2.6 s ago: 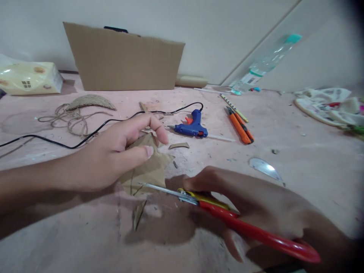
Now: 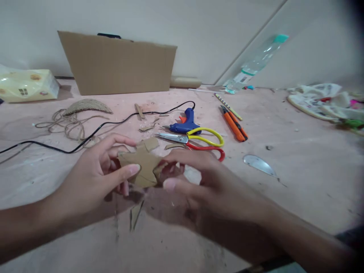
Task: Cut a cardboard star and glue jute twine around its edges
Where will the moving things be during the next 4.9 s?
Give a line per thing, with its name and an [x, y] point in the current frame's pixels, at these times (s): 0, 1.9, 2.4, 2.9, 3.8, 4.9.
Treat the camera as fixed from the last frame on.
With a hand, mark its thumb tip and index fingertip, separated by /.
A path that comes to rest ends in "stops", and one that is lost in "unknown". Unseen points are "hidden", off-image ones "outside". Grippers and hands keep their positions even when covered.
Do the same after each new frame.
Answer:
brown cardboard star: [142, 165] [105, 146] [114, 155] [115, 154] [125, 162] [100, 124]
red and yellow scissors: [195, 142] [193, 193] [183, 197] [179, 196] [177, 201] [205, 184]
left hand: [146, 163]/[133, 148] [125, 159]/[129, 188] [133, 170]/[135, 207] [131, 161]/[131, 217] [131, 172]/[135, 198] [95, 118]/[88, 122]
right hand: [154, 181]/[159, 178] [184, 219]/[166, 176] [168, 233]/[175, 209] [149, 225]/[186, 216] [151, 245]/[170, 219] [190, 216]/[195, 199]

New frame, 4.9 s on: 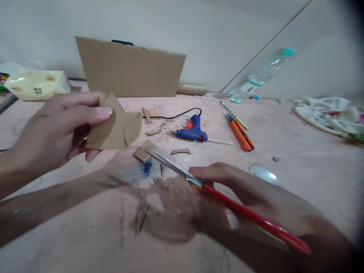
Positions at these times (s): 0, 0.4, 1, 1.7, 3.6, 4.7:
brown cardboard star: [115, 127] [138, 171] [140, 182] [142, 181] [141, 182] [151, 189]
red and yellow scissors: [215, 193] [219, 203] [224, 216] [223, 215] [222, 218] [219, 217]
left hand: [111, 122]/[104, 125] [159, 162]/[136, 157] [161, 173]/[144, 168] [162, 175]/[145, 171] [163, 174]/[147, 170] [169, 175]/[151, 172]

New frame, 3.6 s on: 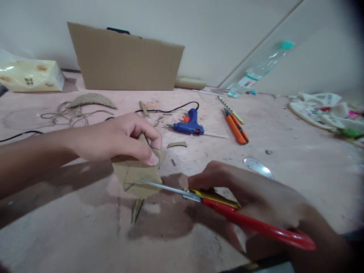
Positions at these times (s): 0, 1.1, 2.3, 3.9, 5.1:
brown cardboard star: [137, 171] [146, 177] [152, 181] [144, 153] [139, 144]
red and yellow scissors: [215, 205] [213, 205] [210, 208] [202, 189] [204, 177]
left hand: [159, 163]/[143, 159] [164, 163]/[147, 161] [167, 172]/[153, 172] [149, 157]/[126, 134] [146, 150]/[124, 124]
right hand: [190, 201]/[179, 197] [193, 205]/[176, 193] [202, 212]/[174, 204] [187, 213]/[183, 197] [182, 182]/[193, 178]

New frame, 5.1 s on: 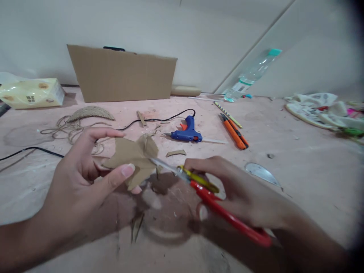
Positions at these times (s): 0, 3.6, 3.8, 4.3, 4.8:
brown cardboard star: [134, 158] hidden [125, 154] [129, 156] [128, 158]
red and yellow scissors: [202, 190] [186, 199] [184, 200] [185, 202] [188, 201]
right hand: [180, 196]/[192, 189] [163, 229]/[183, 217] [167, 234]/[188, 223] [164, 246]/[170, 218] [171, 237]/[186, 220]

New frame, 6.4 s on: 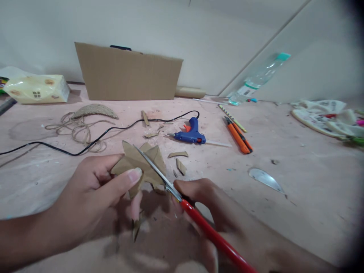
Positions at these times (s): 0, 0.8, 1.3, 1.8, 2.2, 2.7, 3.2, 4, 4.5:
brown cardboard star: [140, 165] [141, 163] [131, 146] [137, 158] [143, 167] [138, 162] [139, 165] [137, 172] [134, 179]
red and yellow scissors: hidden [190, 205] [201, 210] [199, 216] [197, 215] [201, 211] [199, 214] [194, 222] [194, 227]
left hand: [146, 173]/[131, 200] [145, 170]/[135, 195] [124, 140]/[100, 162] unknown

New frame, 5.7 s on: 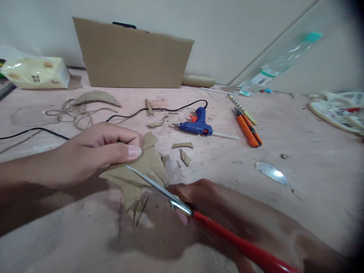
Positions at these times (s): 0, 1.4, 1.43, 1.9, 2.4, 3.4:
brown cardboard star: [136, 174] [134, 182] [135, 183] [137, 185] [140, 147] [153, 156]
red and yellow scissors: [202, 220] [197, 230] [197, 231] [195, 231] [196, 208] [199, 198]
left hand: [142, 149]/[114, 160] [145, 159]/[112, 167] [145, 160]/[112, 168] [147, 163]/[116, 174] [137, 129]/[116, 150] [140, 146]/[124, 182]
right hand: [199, 265]/[196, 235] outside/[206, 239] outside/[205, 238] outside/[204, 236] [188, 270]/[198, 218] [177, 230]/[204, 207]

